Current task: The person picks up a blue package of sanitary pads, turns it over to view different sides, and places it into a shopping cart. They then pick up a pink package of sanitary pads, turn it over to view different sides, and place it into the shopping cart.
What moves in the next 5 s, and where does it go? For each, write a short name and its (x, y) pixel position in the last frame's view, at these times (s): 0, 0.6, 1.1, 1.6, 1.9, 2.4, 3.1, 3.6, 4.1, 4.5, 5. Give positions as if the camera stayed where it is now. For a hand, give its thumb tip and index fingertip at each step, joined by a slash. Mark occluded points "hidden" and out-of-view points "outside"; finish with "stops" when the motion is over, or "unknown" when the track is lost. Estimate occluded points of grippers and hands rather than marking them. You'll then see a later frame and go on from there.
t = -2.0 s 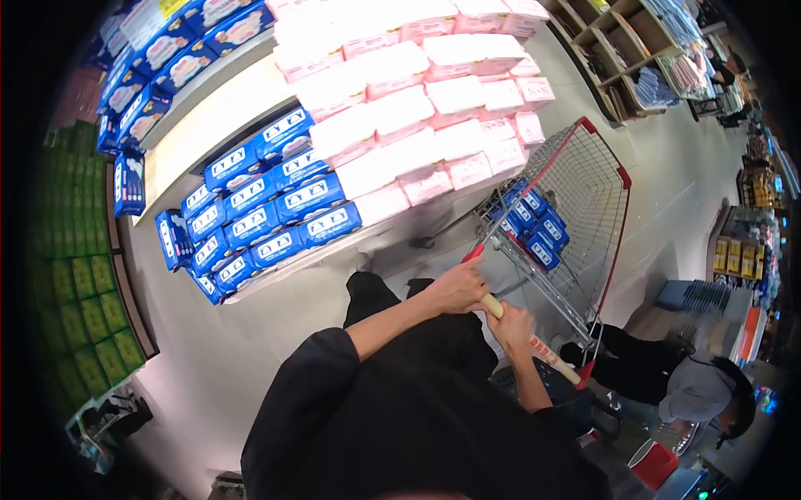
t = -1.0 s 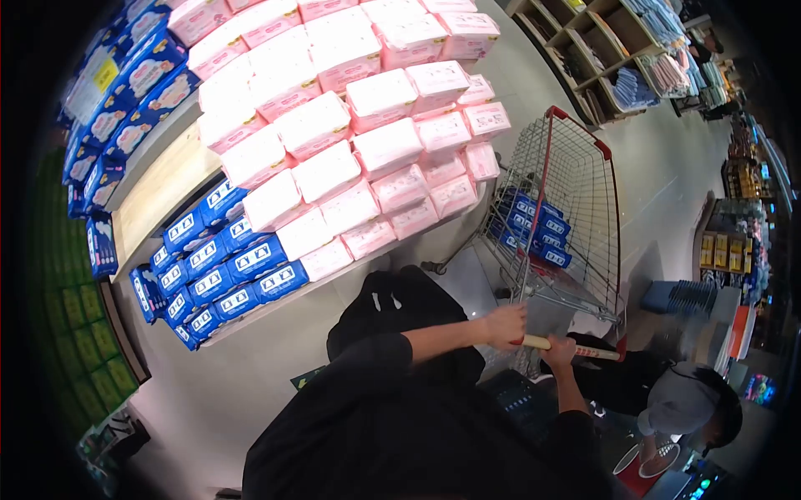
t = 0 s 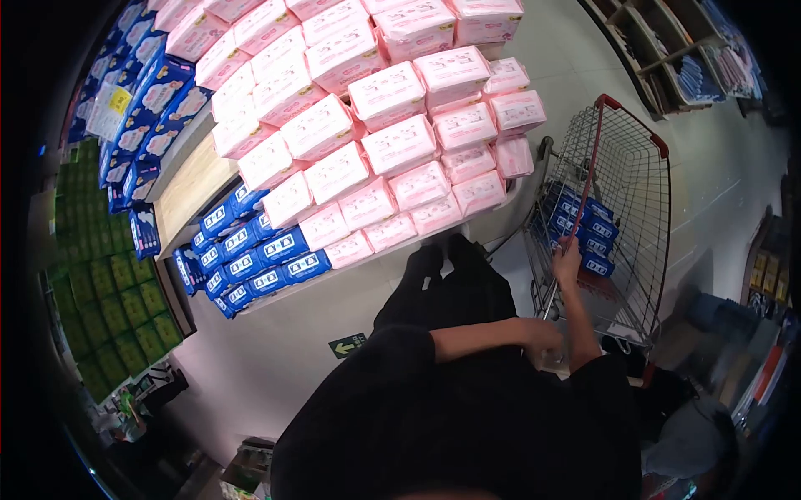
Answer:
red-trimmed wire shopping cart: (605, 225) (599, 222) (585, 222) (528, 231) stops
pink sanitary pad package: (288, 200) (288, 200) (272, 214) (269, 313) (315, 283) (321, 285) (316, 232) (285, 287) (307, 302) (300, 294) (320, 278)
left hand: (532, 370)/(542, 359) (299, 221)/(273, 195) (279, 233)/(246, 214) (216, 316)/(214, 271) (253, 294)/(263, 246) (261, 296)/(258, 232) (300, 279)/(231, 248) (245, 320)/(248, 227) (231, 293)/(290, 229) (230, 322)/(245, 243) (238, 293)/(283, 253)
right hand: (560, 246)/(565, 240) (555, 264)/(560, 255) (530, 234)/(561, 215) (309, 372)/(225, 276) (324, 331)/(317, 212) (339, 336)/(314, 213) (323, 287)/(340, 152) (320, 339)/(264, 277) (334, 363)/(276, 246) (339, 348)/(282, 236) (312, 290)/(318, 207)

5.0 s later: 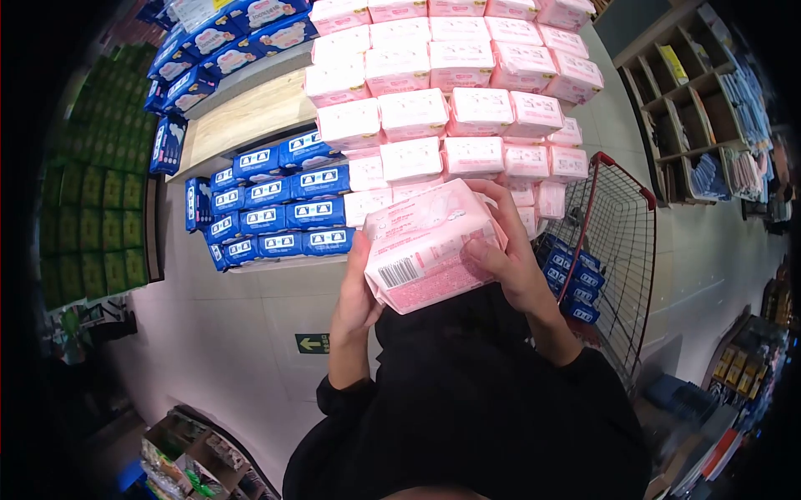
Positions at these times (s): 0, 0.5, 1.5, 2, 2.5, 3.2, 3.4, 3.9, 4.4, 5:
pink sanitary pad package: (432, 245) (434, 257) (432, 236) (438, 214) (428, 248) (439, 269) (440, 275) (434, 271) (435, 272) (427, 265)
left hand: (341, 236)/(396, 212) (409, 309)/(377, 213) (404, 267)/(375, 185) (394, 223)/(356, 171) (372, 272)/(383, 206) (424, 336)/(397, 208) (430, 319)/(409, 217) (434, 330)/(393, 223) (435, 329)/(395, 225) (430, 325)/(379, 225)
right hand: (464, 249)/(467, 182) (473, 309)/(483, 181) (473, 280)/(485, 159) (445, 283)/(501, 158) (437, 283)/(456, 185) (462, 282)/(436, 220) (470, 256)/(435, 223) (483, 243)/(439, 219) (486, 244)/(441, 220) (507, 221)/(437, 202)

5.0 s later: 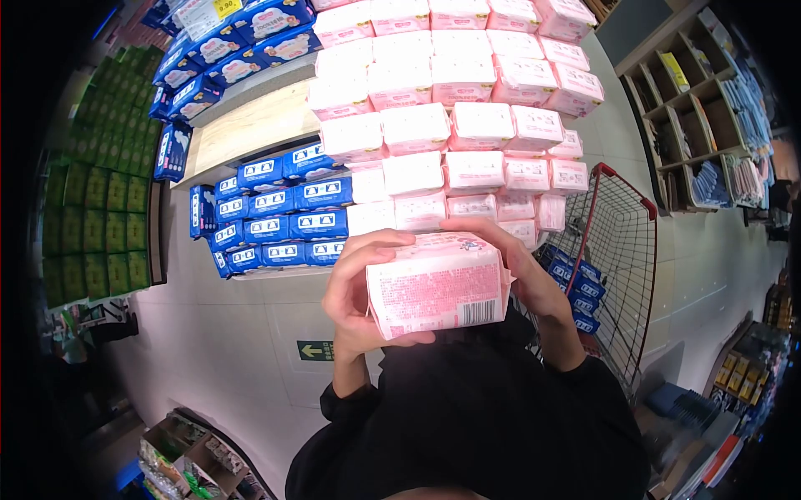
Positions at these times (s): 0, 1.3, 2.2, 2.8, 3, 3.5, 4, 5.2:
pink sanitary pad package: (437, 285) (445, 279) (615, 260) (566, 244) (568, 241) hidden hidden hidden
pink sanitary pad package: (413, 172) (413, 172) (413, 172) (413, 172) (413, 172) (419, 173) (399, 198) (395, 252)
left hand: (438, 342)/(391, 250) (438, 311)/(423, 232) (468, 207)/(471, 193) (463, 201)/(473, 180) (465, 198)/(472, 176) (415, 195)/(407, 152) (398, 221)/(358, 163) (348, 255)/(345, 182)
right hand: (511, 248)/(447, 224) (463, 314)/(456, 232) (622, 260)/(617, 263) (569, 240)/(572, 250) (585, 242)/(585, 253) (652, 228)/(650, 227) (435, 251)/(436, 157) (410, 306)/(426, 182)

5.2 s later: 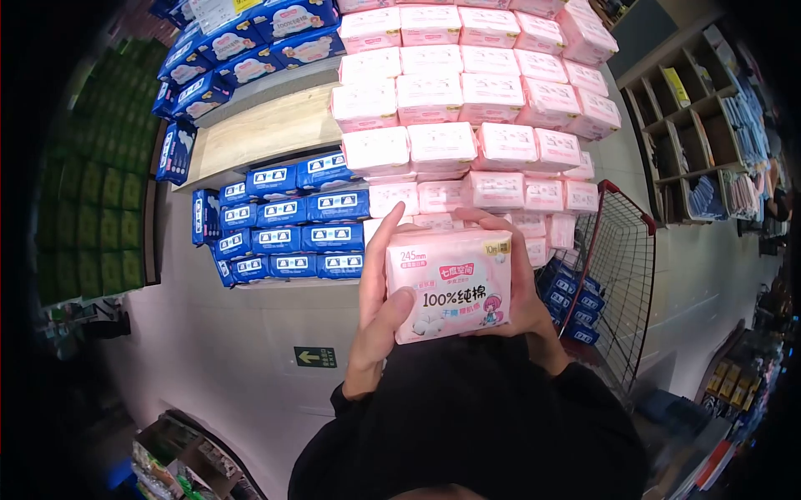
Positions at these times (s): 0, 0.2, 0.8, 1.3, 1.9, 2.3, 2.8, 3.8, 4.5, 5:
pink sanitary pad package: (448, 284) (449, 274) (482, 272) (482, 280) (474, 253) (466, 284) (460, 290) (471, 306) (476, 295) (427, 286)
left hand: (415, 291)/(395, 210) (435, 302)/(396, 215) (476, 298)/(444, 235) (481, 307)/(449, 248) (465, 281)/(422, 214) (397, 277)/(436, 251) (383, 280)/(429, 254) (470, 344)/(424, 261) (469, 323)/(416, 258) (435, 344)/(386, 228)
right hand: (456, 333)/(479, 217) (466, 329)/(483, 206) (531, 236)/(475, 206) (527, 237)/(464, 215) (485, 294)/(530, 197) (473, 333)/(510, 233) (467, 348)/(503, 246) (489, 343)/(501, 255) (494, 335)/(517, 258) (474, 369)/(472, 300)

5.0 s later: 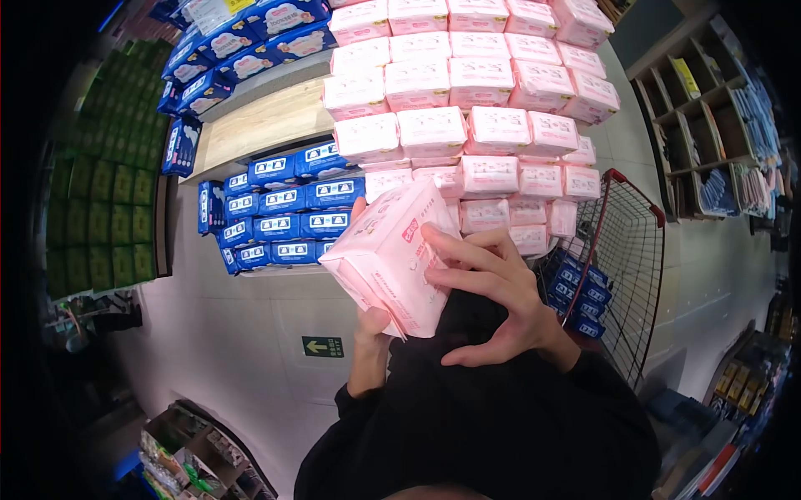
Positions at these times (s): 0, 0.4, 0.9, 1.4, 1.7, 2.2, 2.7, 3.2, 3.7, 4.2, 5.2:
pink sanitary pad package: (393, 259) (398, 289) (428, 263) (448, 234) (430, 264) (433, 275) (464, 308) (619, 276) (604, 261) (592, 255) hidden
pink sanitary pad package: (367, 137) (367, 137) (367, 137) (367, 137) (367, 137) (367, 137) (367, 137) (367, 137) hidden hidden (351, 153)
left hand: (387, 314)/(362, 205) (346, 263)/(397, 213) (380, 302)/(353, 212) (450, 299)/(396, 200) (423, 295)/(396, 216) (409, 300)/(387, 226) (434, 342)/(459, 301) (513, 274)/(526, 256) (538, 272)/(545, 265) (552, 244)/(561, 237) (347, 175)/(338, 138)
right hand: (442, 350)/(430, 271) (441, 323)/(456, 224) (458, 289)/(481, 204) (440, 336)/(444, 218) (507, 289)/(478, 185) (483, 278)/(456, 208) (483, 313)/(456, 253) (632, 284)/(631, 269) (610, 257)/(608, 280) (597, 254)/(600, 268) (559, 232)/(565, 226)

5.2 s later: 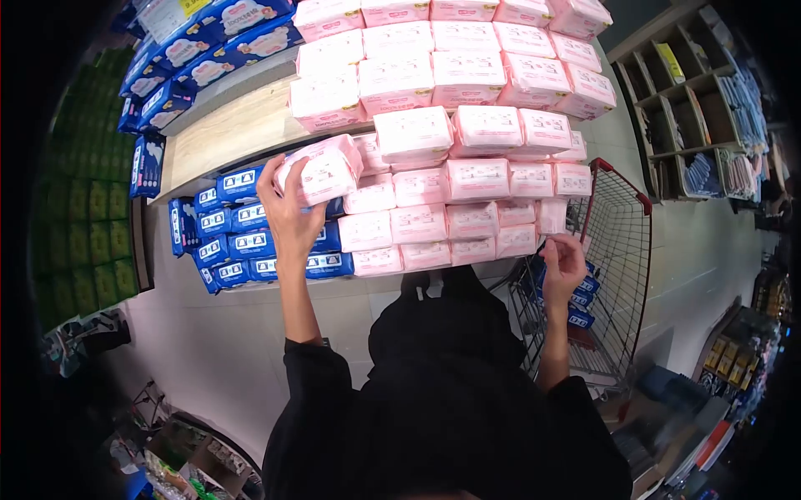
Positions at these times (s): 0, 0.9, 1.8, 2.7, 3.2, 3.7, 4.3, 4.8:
pink sanitary pad package: (320, 171) (403, 306) (399, 287) (416, 292) (414, 295) (395, 304) (397, 310) (406, 309)
left hand: (318, 196)/(306, 157) (361, 300)/(362, 263) (386, 322)/(310, 244) (365, 300)/(372, 231) (364, 320)/(366, 238) (352, 352)/(337, 250) (348, 358)/(343, 255) (346, 302)/(394, 252)
right hand: (547, 243)/(553, 237) (422, 348)/(428, 236) (422, 326)/(441, 213) (435, 321)/(443, 230) (438, 323)/(436, 239) (428, 323)/(444, 242) (425, 338)/(444, 241) (414, 352)/(414, 274)

